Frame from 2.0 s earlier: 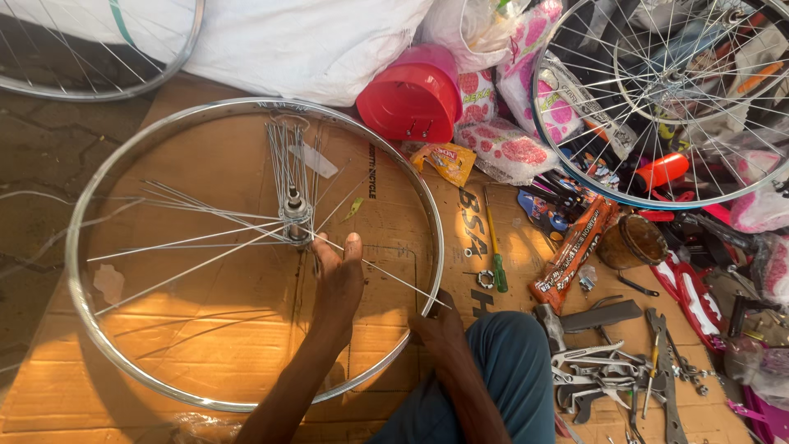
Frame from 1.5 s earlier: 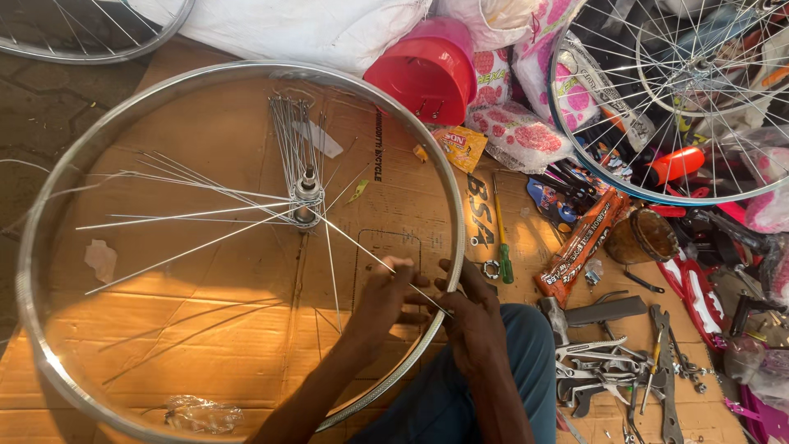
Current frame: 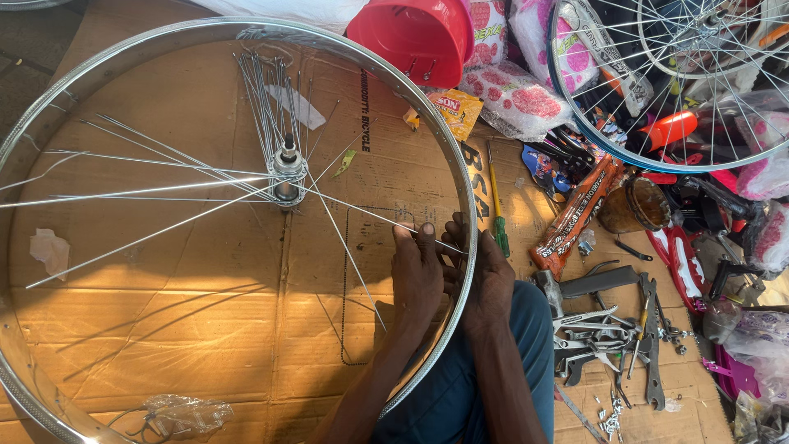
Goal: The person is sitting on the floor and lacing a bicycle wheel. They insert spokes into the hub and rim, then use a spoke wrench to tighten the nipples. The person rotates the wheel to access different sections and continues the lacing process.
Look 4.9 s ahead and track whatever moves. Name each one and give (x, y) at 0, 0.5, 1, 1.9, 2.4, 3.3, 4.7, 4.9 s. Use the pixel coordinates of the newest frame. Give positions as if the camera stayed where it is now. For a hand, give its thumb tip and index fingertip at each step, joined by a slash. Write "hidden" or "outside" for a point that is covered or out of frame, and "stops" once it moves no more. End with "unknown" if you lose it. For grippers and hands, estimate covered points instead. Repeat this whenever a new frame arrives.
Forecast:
handful of small silver spoke nipples: (608, 418) (608, 418) (621, 401) (618, 433) (576, 385) (475, 269) hidden (480, 276)
left hand: (427, 227)/(427, 239) (421, 219)/(424, 227) (417, 222)/(424, 235) (418, 231)/(419, 236) (418, 229)/(411, 232) stops
right hand: (491, 235)/(458, 220) (543, 271)/(529, 256) (604, 383)/(629, 385) (608, 421)/(613, 413) (663, 364)/(666, 355) (477, 267)/(474, 257) (478, 249)/(461, 243) (509, 239)/(463, 245)

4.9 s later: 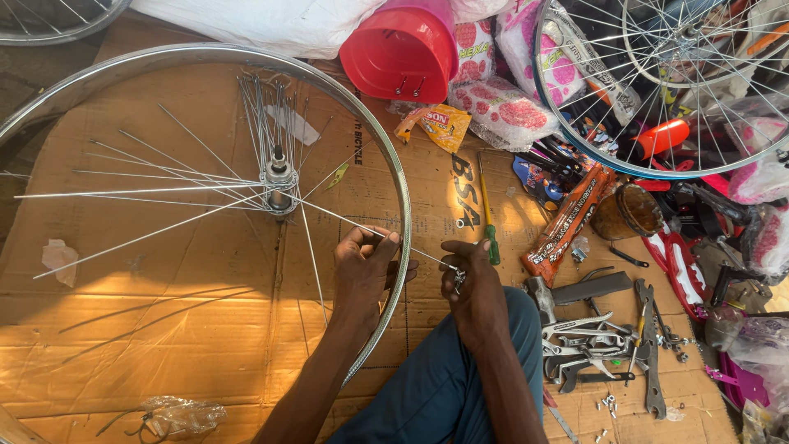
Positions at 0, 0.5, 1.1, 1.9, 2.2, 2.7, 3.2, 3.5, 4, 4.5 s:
handful of small silver spoke nipples: (459, 279) (454, 279) (461, 284) (404, 325) hidden hidden hidden hidden (446, 289) (451, 305)
left hand: (396, 235)/(391, 238) (394, 235)/(390, 239) (379, 224)/(386, 236) (388, 222)/(393, 218) (344, 230)/(327, 222) (410, 260)/(408, 271) (397, 255)/(401, 266) (405, 253)/(405, 265) (407, 247)/(406, 258) (402, 246)/(399, 258)
right hand: (486, 243)/(445, 251) (452, 262)/(446, 252) (460, 255)/(447, 252) (403, 283)/(385, 291) (428, 247)/(410, 240) (442, 242)/(424, 230) (462, 261)/(448, 262) (463, 260)/(447, 262) (462, 274)/(447, 269) (461, 280)/(450, 274)

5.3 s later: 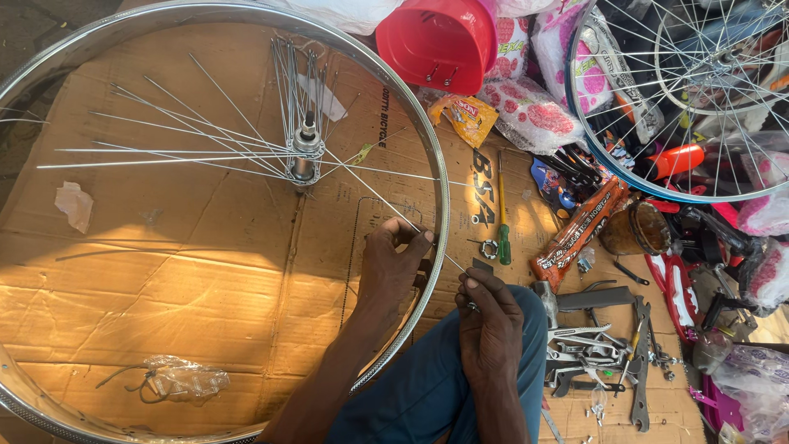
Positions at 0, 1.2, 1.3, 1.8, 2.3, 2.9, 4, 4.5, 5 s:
handful of small silver spoke nipples: (472, 303) (474, 290) (467, 295) (428, 319) hidden hidden hidden hidden (484, 267)
left hand: (432, 233)/(427, 241) (433, 233)/(428, 242) (433, 233)/(427, 242) (429, 236)/(426, 246) (288, 153)/(287, 129) (316, 181)/(316, 193) (276, 206)/(304, 198) (440, 253)/(443, 260) (429, 238)/(438, 257)
right hand: (473, 285)/(474, 274) (480, 268)/(469, 256) (478, 265)/(470, 253) (464, 275)/(416, 284) (464, 257)/(437, 256) (480, 235)/(451, 241) (477, 237)/(448, 243) (491, 233)/(452, 242) (499, 255)/(488, 242)

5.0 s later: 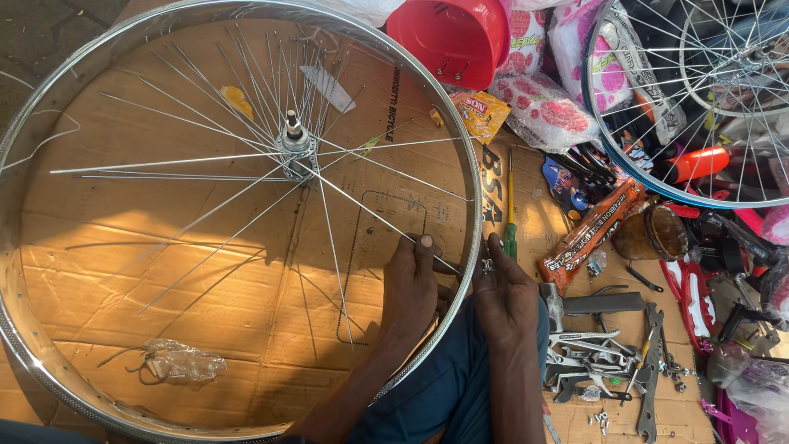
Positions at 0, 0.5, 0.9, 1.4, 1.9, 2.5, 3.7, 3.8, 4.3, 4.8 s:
handful of small silver spoke nipples: (486, 265) (487, 277) (472, 286) (472, 284) (472, 281) (462, 284) hidden hidden hidden hidden
left hand: (427, 233)/(436, 252) (446, 235)/(440, 246) (438, 225)/(425, 241) (438, 228)/(424, 238) (439, 228)/(423, 245) (437, 229)/(423, 246) (413, 283)/(410, 269) (427, 272)/(417, 268) (451, 236)/(438, 241) (455, 225)/(445, 237)
right hand: (502, 253)/(491, 240) (502, 258)/(496, 253) (475, 269)/(477, 260) (476, 246)/(463, 242) (495, 241)/(465, 237) (494, 247)/(444, 252) (478, 220)/(466, 226) (482, 221)/(466, 226) (510, 258)/(510, 242) (484, 267)/(486, 257)

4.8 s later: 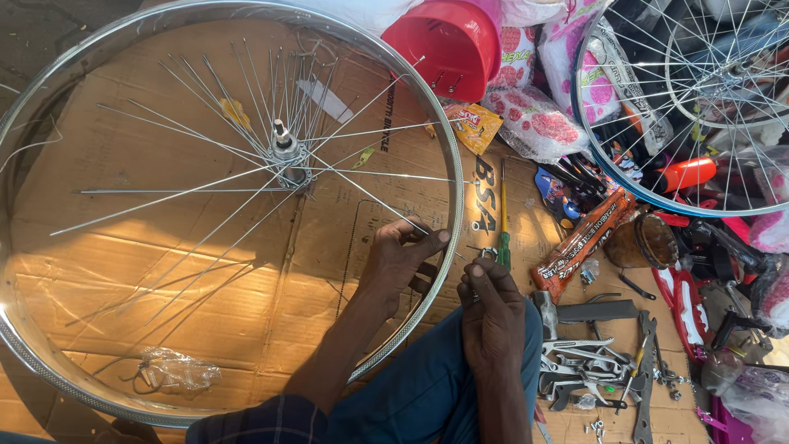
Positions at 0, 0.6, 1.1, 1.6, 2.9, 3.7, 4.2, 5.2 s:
left hand: (448, 233)/(438, 245) (446, 236)/(435, 249) (447, 240)/(434, 251) (447, 237)/(435, 248) (445, 239)/(433, 248) (271, 148)/(270, 140) (276, 190)/(266, 183) (272, 214)/(287, 200)
right hand: (477, 274)/(479, 264) (470, 250)/(462, 245) (472, 255)/(468, 245) (469, 255)/(463, 239) (466, 259)/(479, 245) (431, 256)/(417, 254) (442, 240)/(429, 241) (452, 224)/(428, 229)

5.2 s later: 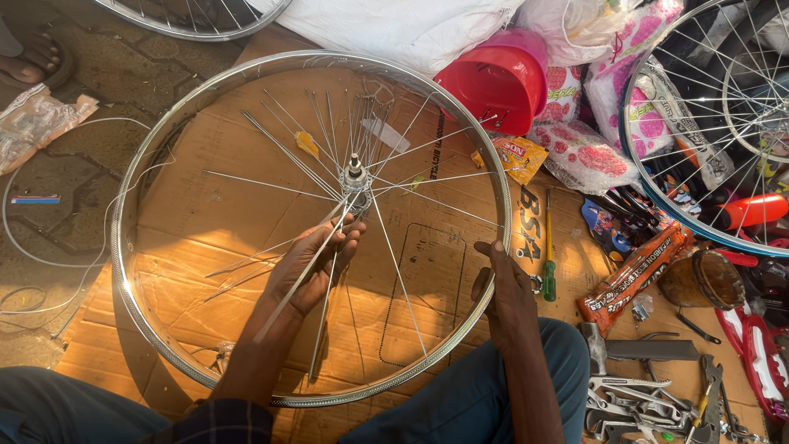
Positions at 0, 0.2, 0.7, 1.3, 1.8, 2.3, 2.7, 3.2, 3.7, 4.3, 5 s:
handful of small silver spoke nipples: hidden hidden hidden (533, 310) (521, 311) hidden hidden hidden (517, 293) hidden hidden
left hand: (338, 228)/(351, 217) (348, 229)/(377, 220) (455, 268)/(453, 279) (477, 252)/(477, 272) (491, 245)/(488, 267) (489, 244)/(479, 262) (478, 242)/(468, 256) (478, 243)/(467, 253) (479, 244)/(468, 258) (429, 274)/(404, 259) (470, 274)/(466, 288)
right hand: (499, 245)/(475, 250) (507, 246)/(473, 250) (540, 254)/(478, 267) (546, 292)/(541, 286) (534, 290)/(525, 285) (508, 279)/(495, 280) (513, 278)/(513, 273) (535, 260)/(501, 264) (537, 263)/(507, 261) (512, 268)/(521, 252) (534, 288)/(530, 279)

